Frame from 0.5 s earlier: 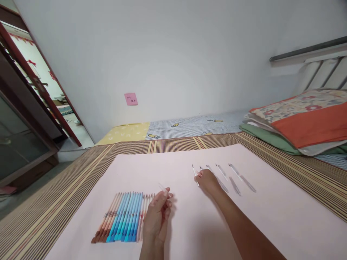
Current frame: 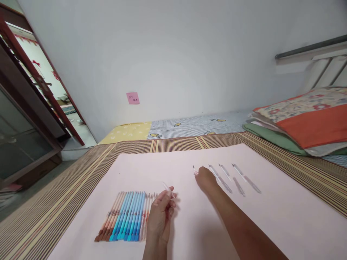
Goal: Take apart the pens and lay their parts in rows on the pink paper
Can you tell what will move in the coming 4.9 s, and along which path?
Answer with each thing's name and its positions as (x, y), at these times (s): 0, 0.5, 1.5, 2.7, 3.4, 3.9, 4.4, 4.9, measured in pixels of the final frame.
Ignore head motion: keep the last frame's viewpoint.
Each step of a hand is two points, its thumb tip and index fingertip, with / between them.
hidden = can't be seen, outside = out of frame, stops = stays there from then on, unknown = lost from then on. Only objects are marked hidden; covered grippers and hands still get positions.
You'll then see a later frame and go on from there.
clear front pen barrel: (168, 188) (175, 191) (204, 170) stops
pink patterned rear pen barrel: (201, 182) (199, 191) hidden (208, 179) (205, 184) (208, 185) stops
left hand: (172, 190)/(172, 188) (183, 194)/(181, 192) (181, 192)/(182, 193) (174, 189)/(176, 190) (169, 187)/(172, 188) (169, 188)/(172, 188) (160, 187)/(161, 185) (124, 200)/(123, 197)
right hand: (196, 174)/(198, 176) (199, 189)/(201, 200) (209, 174)/(207, 173) (210, 180)/(211, 184) (211, 189)/(212, 191) (211, 188)/(213, 193) (209, 186)/(213, 192) (163, 230)/(164, 219)

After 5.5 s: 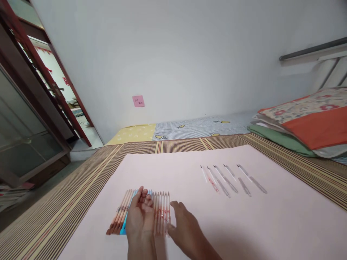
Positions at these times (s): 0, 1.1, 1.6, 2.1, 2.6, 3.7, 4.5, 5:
pink patterned pen (rear barrel): (169, 220) (200, 187) (201, 190) (200, 188) (199, 190) (199, 187) (199, 191) (197, 190)
clear front pen barrel: (169, 201) (180, 184) (182, 186) (178, 185) (179, 187) (180, 183) (176, 185) (171, 184)
left hand: (144, 191)/(142, 189) (180, 184)/(177, 192) (192, 186)/(190, 186) (187, 183)/(188, 193) (174, 182)/(175, 182) (182, 182)/(180, 179) (182, 182)/(181, 185) (175, 186)/(176, 186)
right hand: (173, 227)/(170, 207) (199, 185)/(198, 191) (199, 185)/(200, 196) (196, 185)/(194, 193) (199, 184)/(199, 196) (199, 184)/(196, 185) (196, 191)/(194, 190) (199, 190)/(195, 190)

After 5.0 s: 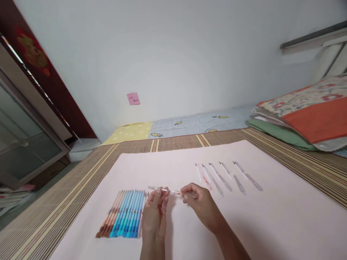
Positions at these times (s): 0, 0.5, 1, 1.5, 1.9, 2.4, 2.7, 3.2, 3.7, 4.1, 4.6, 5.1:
pink patterned pen (rear barrel): (183, 194) (191, 188) (187, 196) (184, 197) (184, 198) (184, 197) (185, 196) (185, 194) (184, 193) (190, 193) (192, 185) (189, 182)
clear front pen barrel: (157, 188) (159, 189) (163, 188) (156, 187) (152, 187) (152, 189) (152, 187) (150, 188) (150, 188) (157, 188) stops
white pen refill: (171, 191) (171, 191) (173, 195) (172, 197) (172, 198) (173, 197) (174, 195) (175, 193) (173, 192) (182, 186) (188, 178) (189, 176)
left hand: (161, 189)/(161, 189) (161, 191)/(161, 190) (168, 190)/(169, 189) (159, 189)/(161, 187) (155, 189)/(156, 188) (155, 191)/(155, 185) (155, 189)/(156, 184) (154, 188)/(155, 183) (153, 189)/(153, 184) (160, 190)/(161, 187) stops
right hand: (185, 194)/(181, 193) (185, 188)/(188, 197) (182, 200)/(188, 204) (183, 203)/(189, 207) (182, 203)/(189, 207) (181, 201)/(192, 206) (183, 200)/(192, 206) (183, 199)/(191, 205) (182, 198)/(189, 204) (189, 197)/(195, 202) (197, 187)/(194, 190) (192, 183)/(191, 186)

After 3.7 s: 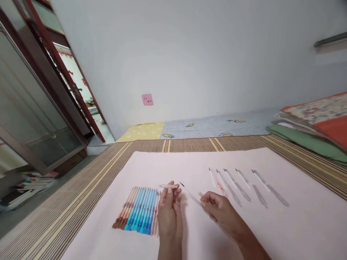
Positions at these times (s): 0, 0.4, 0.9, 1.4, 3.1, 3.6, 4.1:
pink patterned pen (rear barrel): (202, 196) (208, 196) (208, 188) (204, 185) hidden (219, 182) (211, 181)
clear front pen barrel: (168, 186) (174, 187) (176, 186) (174, 186) (204, 169) (206, 172) (206, 172)
white pen refill: (190, 193) (199, 188) (204, 182) stops
left hand: (171, 187)/(171, 183) (177, 190)/(179, 187) (179, 189)/(181, 186) (177, 188)/(179, 185) (181, 189)/(182, 186) stops
right hand: (200, 201)/(208, 207) (207, 200)/(213, 206) (213, 191)/(211, 194) (208, 186)/(207, 189) (204, 169)/(208, 169) (219, 177)/(218, 185) (213, 185)/(212, 183)

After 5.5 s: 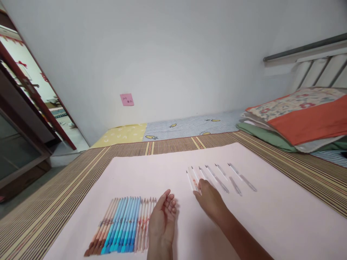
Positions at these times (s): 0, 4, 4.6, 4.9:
pink and white pen: hidden (173, 214) (178, 204) (176, 202)
right hand: (198, 190)/(198, 190) (179, 229)/(180, 232) (185, 208)/(182, 215) (180, 204)/(179, 218)

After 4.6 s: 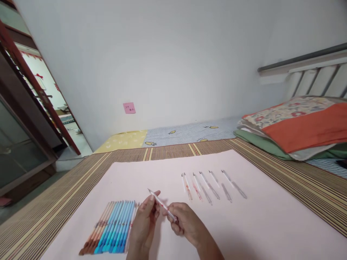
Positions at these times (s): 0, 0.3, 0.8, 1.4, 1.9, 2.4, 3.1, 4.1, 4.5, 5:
pink and white pen: (163, 205) (161, 203) (161, 204) (161, 206) (162, 201) (163, 199) (164, 198) (161, 203) stops
left hand: (155, 196)/(159, 193) (155, 196)/(158, 194) (147, 195)/(151, 193) (146, 195)/(150, 196) (146, 193)/(151, 198) (155, 195)/(156, 199) (156, 195)/(156, 190) (150, 195)/(151, 200) (152, 196)/(150, 198) (150, 198)/(150, 195)
right hand: (168, 209)/(165, 215) (164, 205)/(164, 218) (167, 203)/(167, 218) (168, 204)/(167, 218) (166, 203)/(171, 212) (167, 202)/(170, 207) (169, 201)/(172, 203) (166, 203)/(167, 207) (168, 202)/(166, 208) (169, 201)/(167, 205)

